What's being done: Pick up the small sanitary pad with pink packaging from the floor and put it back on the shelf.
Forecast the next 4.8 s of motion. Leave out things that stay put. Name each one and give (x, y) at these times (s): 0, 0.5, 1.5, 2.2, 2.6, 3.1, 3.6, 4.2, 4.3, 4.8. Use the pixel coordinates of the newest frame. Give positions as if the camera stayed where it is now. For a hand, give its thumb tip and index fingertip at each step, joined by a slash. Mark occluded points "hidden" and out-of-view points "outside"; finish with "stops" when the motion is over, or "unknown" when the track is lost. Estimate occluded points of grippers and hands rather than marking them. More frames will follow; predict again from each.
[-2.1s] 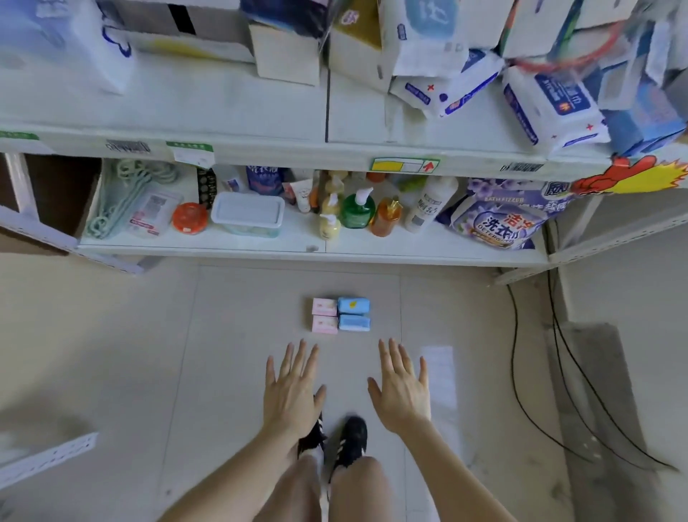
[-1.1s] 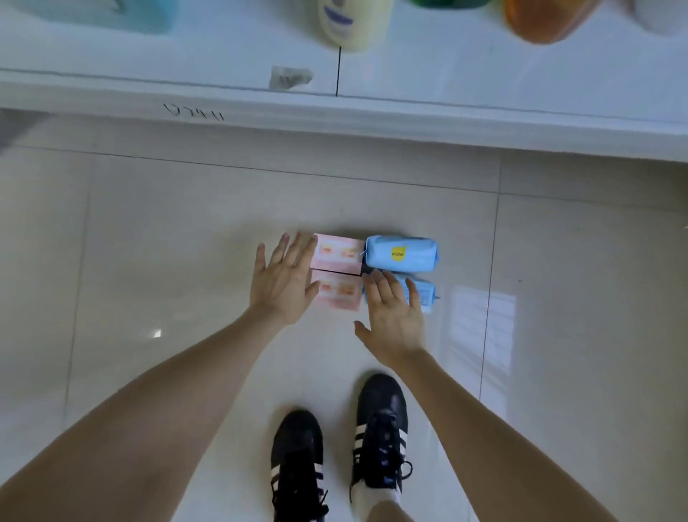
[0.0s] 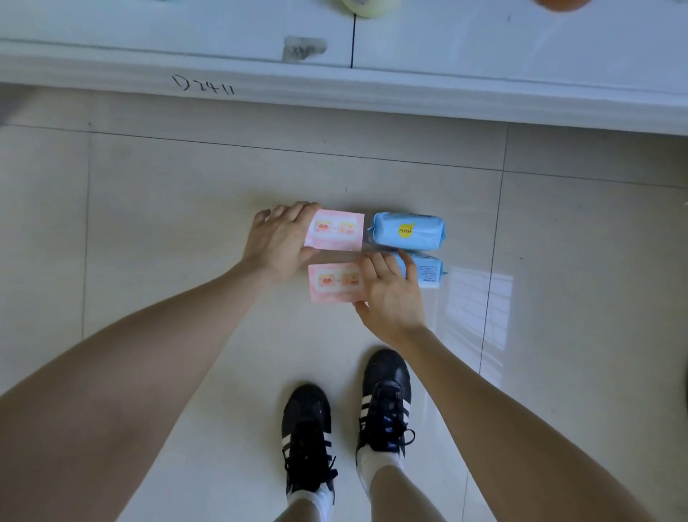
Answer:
small pink sanitary pad pack: (334, 230) (298, 274) hidden hidden hidden hidden hidden hidden hidden hidden
small pink sanitary pad pack: (338, 282) (378, 361) hidden hidden hidden hidden hidden hidden hidden hidden
left hand: (317, 244)/(315, 204) (262, 304)/(255, 227) unknown
right hand: (364, 300)/(365, 270) (409, 387)/(418, 320) unknown

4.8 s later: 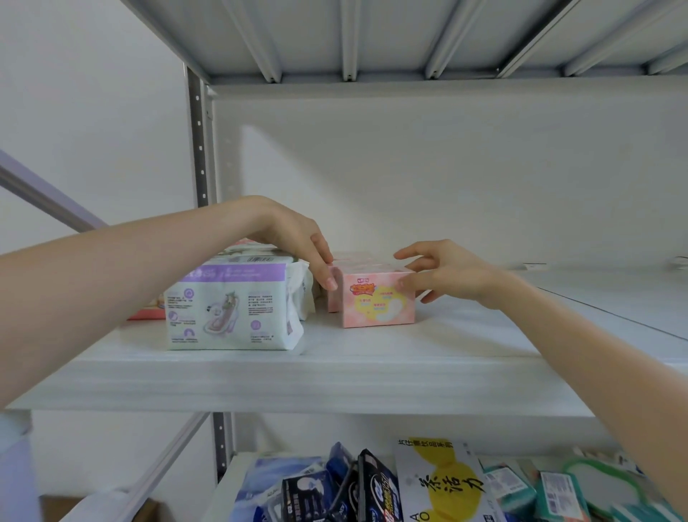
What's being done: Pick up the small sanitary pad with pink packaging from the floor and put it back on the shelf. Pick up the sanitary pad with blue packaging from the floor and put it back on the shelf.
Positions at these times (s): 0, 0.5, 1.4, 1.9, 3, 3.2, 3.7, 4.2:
small pink sanitary pad pack: (377, 296) (354, 294) (351, 295) (372, 302) hidden hidden hidden hidden
left hand: (334, 287)/(335, 266) (320, 283)/(327, 271) (342, 277)/(336, 253) (378, 299)/(358, 250) unknown
right hand: (396, 283)/(393, 258) (369, 282)/(377, 263) (376, 270)/(388, 258) (422, 296)/(426, 262) unknown

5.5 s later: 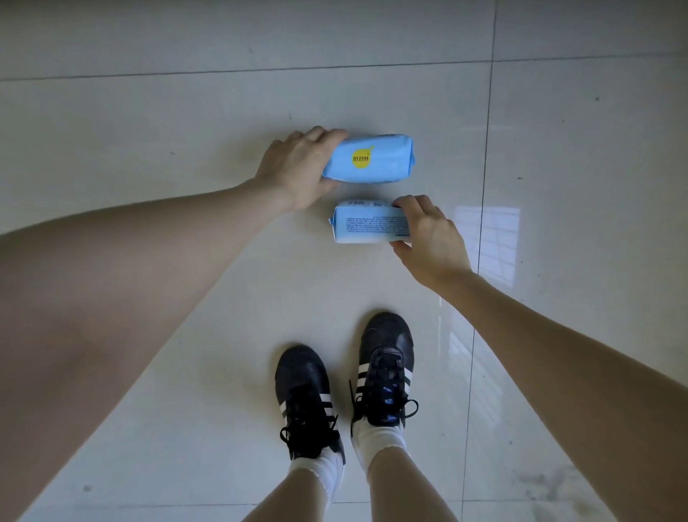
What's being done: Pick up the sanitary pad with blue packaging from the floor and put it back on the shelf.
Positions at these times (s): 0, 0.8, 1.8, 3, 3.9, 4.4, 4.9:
blue sanitary pad pack with yellow dot: (368, 158) (323, 167) hidden hidden hidden hidden hidden
blue sanitary pad pack: (372, 223) (426, 319) hidden hidden hidden hidden hidden
left hand: (335, 178)/(340, 131) (269, 209)/(240, 147) unknown
right hand: (399, 240)/(398, 204) (476, 368)/(492, 306) unknown

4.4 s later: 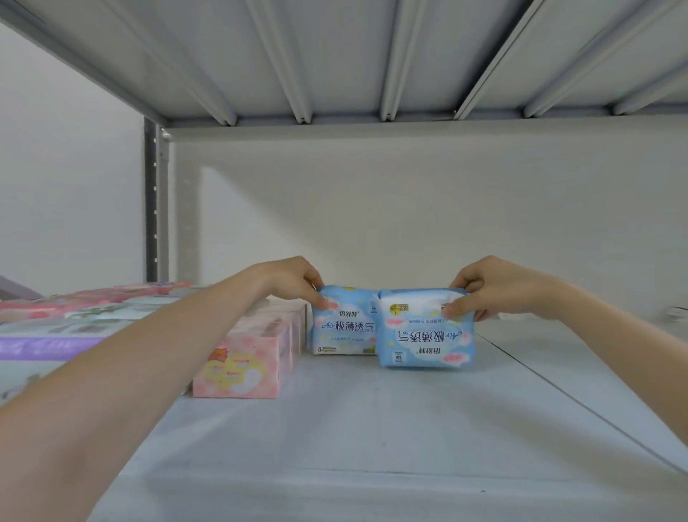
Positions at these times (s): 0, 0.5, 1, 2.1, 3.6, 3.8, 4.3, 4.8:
blue sanitary pad pack with yellow dot: (348, 320) (327, 320) (326, 293) stops
blue sanitary pad pack: (426, 328) (387, 334) (341, 331) (337, 326) stops
left hand: (337, 305)/(325, 300) (308, 332)/(322, 288) (308, 330)/(314, 287) (307, 332)/(292, 281) outside outside (30, 357)/(22, 302) (35, 365)/(75, 317)
right hand: (442, 314)/(449, 306) (402, 316)/(410, 303) (356, 317)/(367, 313) (361, 314)/(382, 271) outside outside/(49, 217) (27, 316)/(105, 263) (70, 321)/(128, 290)

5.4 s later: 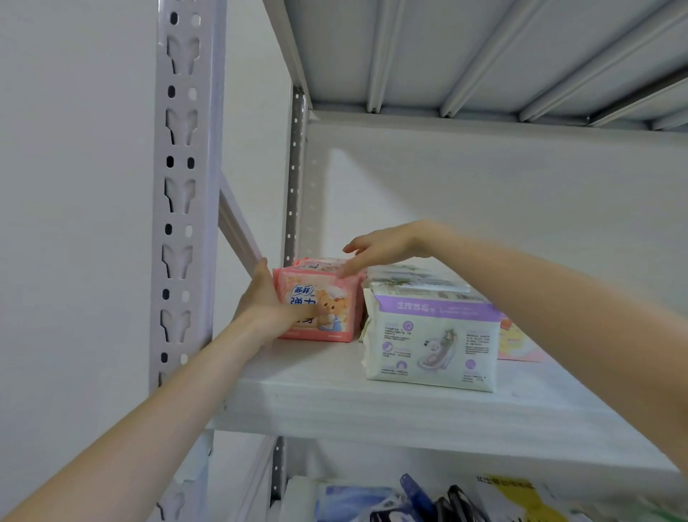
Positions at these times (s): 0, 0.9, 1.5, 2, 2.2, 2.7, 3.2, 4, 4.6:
left hand: (327, 306)/(276, 260) (406, 365)/(360, 273) (413, 360)/(410, 296) (419, 372)/(393, 284) (433, 355)/(380, 247) (534, 315)/(499, 255) (503, 321)/(476, 292) (516, 306)/(485, 272) (544, 302)/(506, 257)
right hand: (332, 268)/(345, 248) (541, 316)/(523, 265) (461, 354)/(458, 295) (470, 354)/(471, 295) (530, 354)/(528, 288) (575, 346)/(560, 298) (537, 339)/(522, 321) (584, 328)/(562, 300) (587, 315)/(569, 268)

